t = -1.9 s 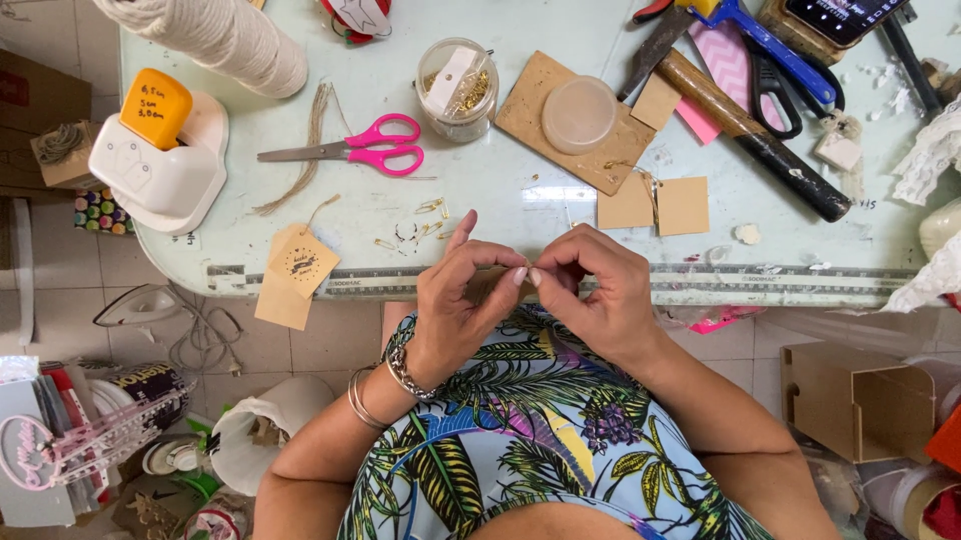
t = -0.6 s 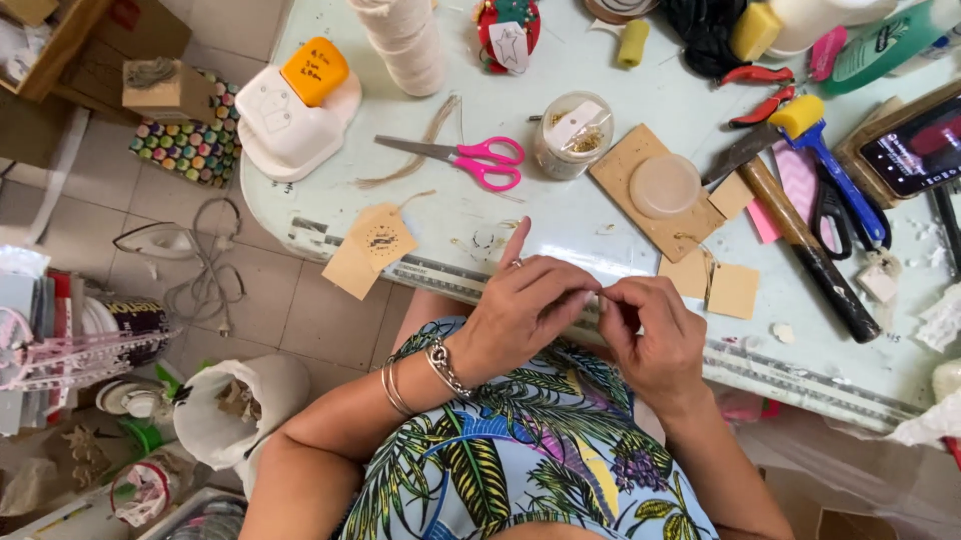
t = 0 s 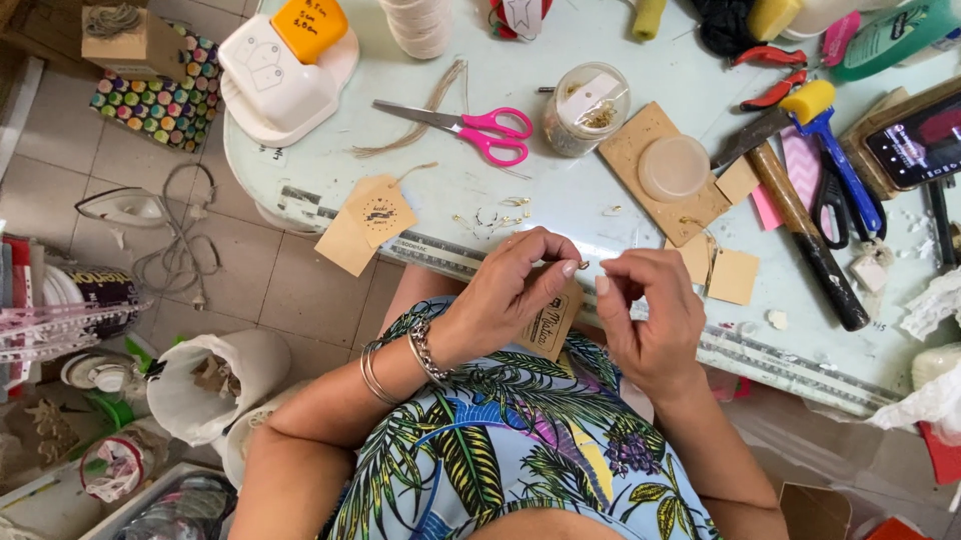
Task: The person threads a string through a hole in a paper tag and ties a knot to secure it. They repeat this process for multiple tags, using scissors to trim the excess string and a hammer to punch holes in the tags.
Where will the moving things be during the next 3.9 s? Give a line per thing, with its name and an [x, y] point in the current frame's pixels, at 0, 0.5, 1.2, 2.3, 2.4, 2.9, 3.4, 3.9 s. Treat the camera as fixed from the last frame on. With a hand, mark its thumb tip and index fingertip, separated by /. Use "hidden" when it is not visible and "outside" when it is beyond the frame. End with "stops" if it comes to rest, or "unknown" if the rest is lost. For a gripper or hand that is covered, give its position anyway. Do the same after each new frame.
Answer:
kraft paper tag set with twine loop: [551, 318] [558, 292] [544, 295] [523, 305] [528, 334] [509, 357] [509, 330] [478, 321]
left hand: [571, 267]/[576, 263] [561, 263]/[574, 263] [562, 269]/[566, 262] [554, 280]/[559, 272] [546, 292]/[552, 287] [506, 299]/[515, 296] [479, 314]/[475, 269] [452, 304]/[443, 274]
right hand: [605, 273]/[604, 265] [580, 267]/[584, 259] [590, 259]/[589, 263] [575, 280]/[573, 275] [570, 299]/[568, 298] [546, 303]/[547, 303] [554, 241]/[552, 243] [520, 221]/[519, 231]

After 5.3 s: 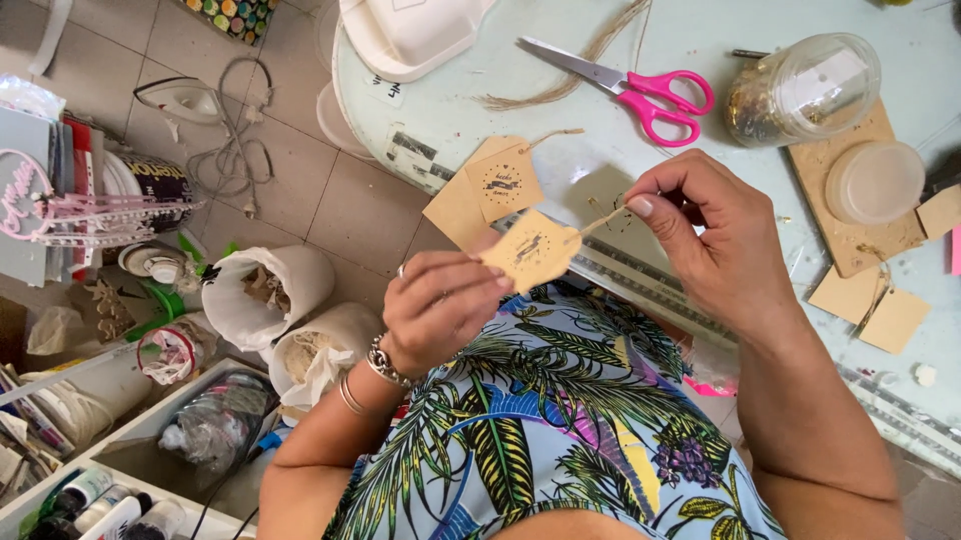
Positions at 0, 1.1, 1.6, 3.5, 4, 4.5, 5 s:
kraft paper tag set with twine loop: [529, 251] [671, 165] stops
small kraft tag with round stamp: [893, 320] [893, 320] [893, 320] outside outside outside outside
right hand: [635, 196]/[633, 201] [637, 500]/[641, 517] [656, 453]/[654, 465] outside outside outside outside

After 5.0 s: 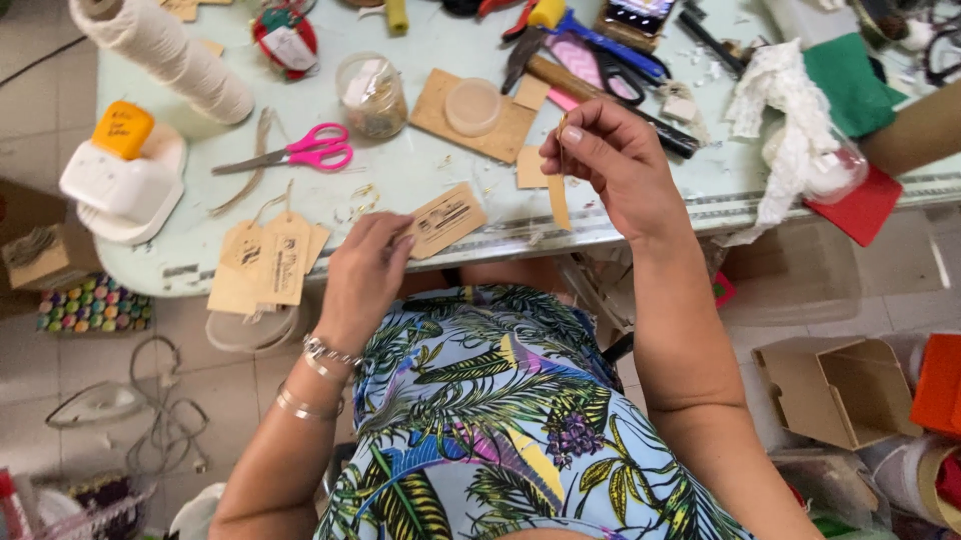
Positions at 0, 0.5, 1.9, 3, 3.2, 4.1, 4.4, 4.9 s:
small kraft tag with round stamp: [557, 198] [483, 140] [507, 158] [500, 163] [485, 165] [528, 158] [517, 159] [514, 167]
left hand: [410, 240]/[410, 220] [480, 83]/[478, 76] [462, 24]/[469, 60] [456, 13]/[457, 37] [443, 4]/[445, 29] [428, 12]/[461, 37] [441, 18]/[470, 44] [493, 62]/[491, 24]
right hand: [566, 135]/[563, 136] [484, 95]/[485, 93] [476, 31]/[474, 37] [464, 64]/[467, 63] [447, 83]/[448, 83] [483, 33]/[484, 38] [486, 34]/[486, 36] [511, 23]/[515, 22]

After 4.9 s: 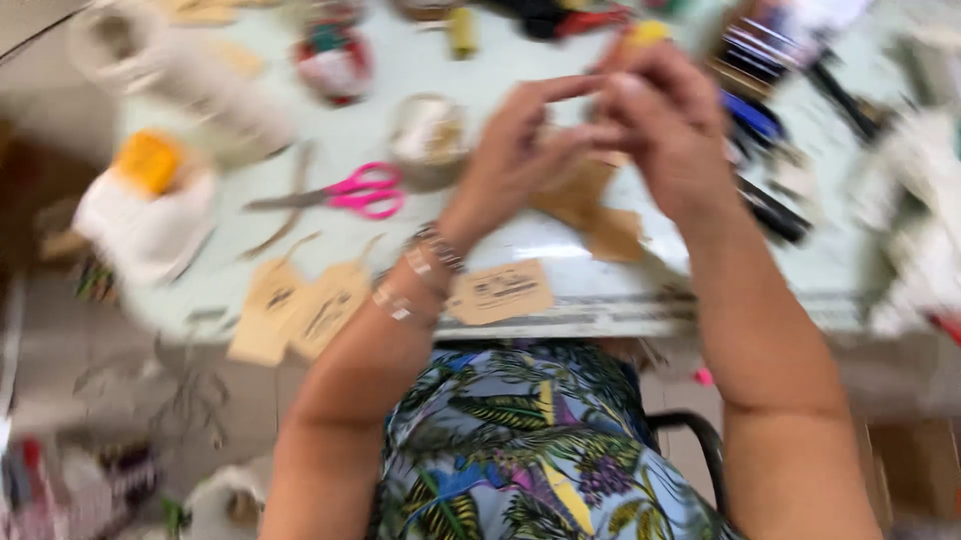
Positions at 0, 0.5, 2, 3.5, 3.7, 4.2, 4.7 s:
small kraft tag with round stamp: [571, 195] [564, 241] [508, 322] [498, 290] [490, 292] [497, 295] [474, 369]
pink-handled scissors: [332, 197] [332, 197] [561, 302] [651, 202] stops
left hand: [590, 130]/[594, 83] [509, 230]/[514, 241] [495, 294]/[514, 281] [478, 268]/[487, 271] [472, 272]/[473, 281] [465, 278]/[471, 285] [485, 356]/[483, 360]
right hand: [619, 86]/[623, 84] [587, 40]/[571, 59] [563, 361]/[559, 291] [553, 226]/[554, 231] [656, 331]/[643, 336] [506, 296]/[507, 273] [428, 223]/[409, 216]

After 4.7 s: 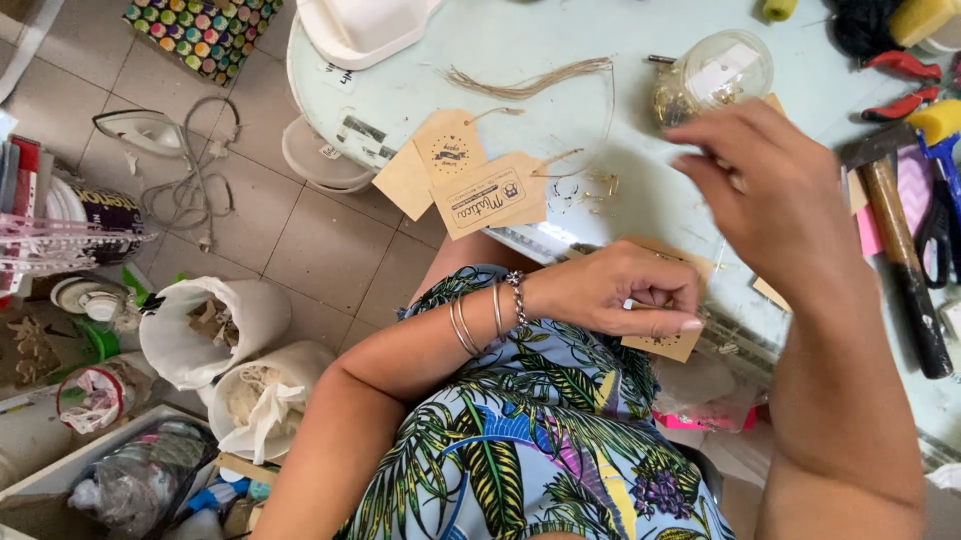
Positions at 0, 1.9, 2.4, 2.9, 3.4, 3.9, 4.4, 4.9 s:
long kraft Mistica tag: [679, 262] [679, 262] [679, 262] [679, 262] [658, 274] [766, 167] [693, 181] [681, 181]
small kraft tag with round stamp: [664, 330] [707, 245] [713, 221] [639, 253] [606, 258] [630, 263] [652, 255] [688, 240]
left hand: [696, 325]/[673, 325] [713, 211]/[697, 215] [718, 196]/[710, 194] [638, 204]/[649, 205] [622, 191]/[624, 219] [655, 201]/[666, 199] [649, 189]/[669, 186] [652, 189]/[645, 216]
right hand: [680, 155]/[673, 135] outside unknown

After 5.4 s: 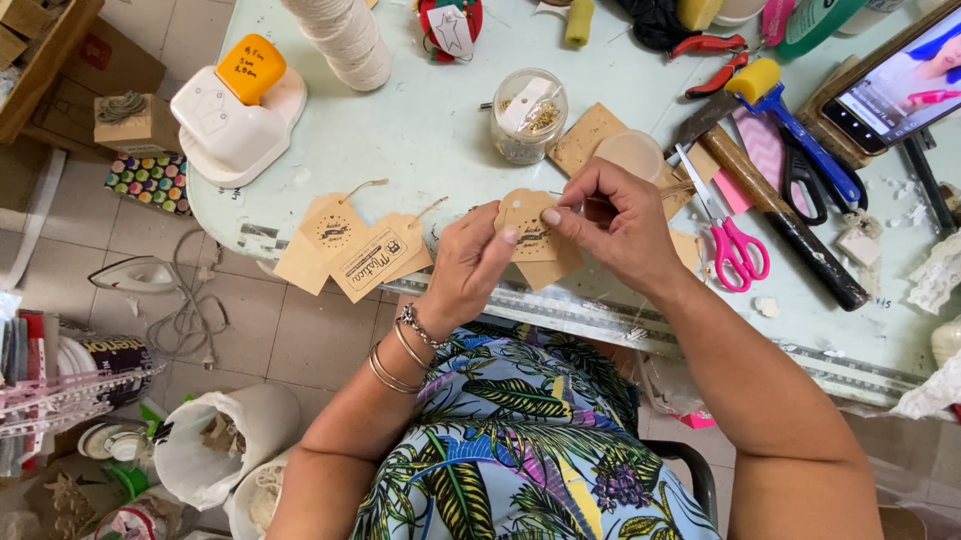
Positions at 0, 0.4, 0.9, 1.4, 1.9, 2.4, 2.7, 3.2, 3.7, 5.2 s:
long kraft Mistica tag: [547, 258] [537, 263] [537, 252] [573, 247] [599, 264] [545, 261] [537, 259] [540, 255] [543, 248] [540, 200]
small kraft tag with round stamp: [529, 226] [534, 234] [527, 223] [537, 224] [555, 238] [526, 232] [523, 232] [528, 228] [531, 225] [541, 199]
left hand: [506, 226]/[525, 236] [522, 231]/[508, 257] [520, 226]/[515, 252] [517, 237]/[513, 252] [517, 222]/[515, 206] [505, 221]/[508, 215] [512, 225]/[509, 218] [521, 228]/[518, 222] [529, 234]/[520, 226] [535, 227]/[555, 213]
right hand: [547, 212]/[562, 207] [562, 198]/[556, 177] [551, 198]/[549, 198] [564, 203]/[564, 194] [586, 208]/[585, 208] [583, 192]/[580, 162] [554, 211]/[554, 209] [558, 207]/[561, 221] [561, 211]/[564, 223] [592, 167]/[580, 177]

